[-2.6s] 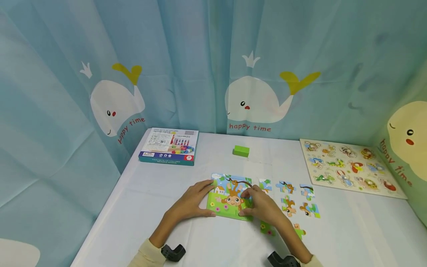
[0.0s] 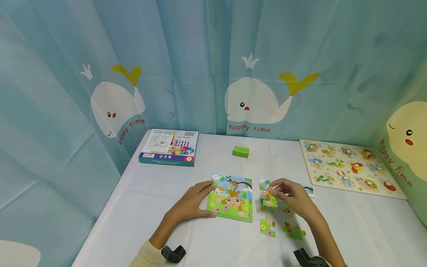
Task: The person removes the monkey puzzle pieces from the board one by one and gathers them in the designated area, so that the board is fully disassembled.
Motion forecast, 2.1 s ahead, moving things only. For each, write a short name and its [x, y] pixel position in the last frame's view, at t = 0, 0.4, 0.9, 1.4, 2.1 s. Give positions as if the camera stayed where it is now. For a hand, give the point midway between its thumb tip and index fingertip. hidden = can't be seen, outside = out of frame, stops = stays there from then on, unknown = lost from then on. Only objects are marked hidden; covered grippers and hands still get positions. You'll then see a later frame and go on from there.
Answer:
green monkey puzzle corner piece: [270, 198] [298, 211] [321, 233] [319, 235] [319, 236]
right hand: [279, 190] [308, 202] [329, 223] stops

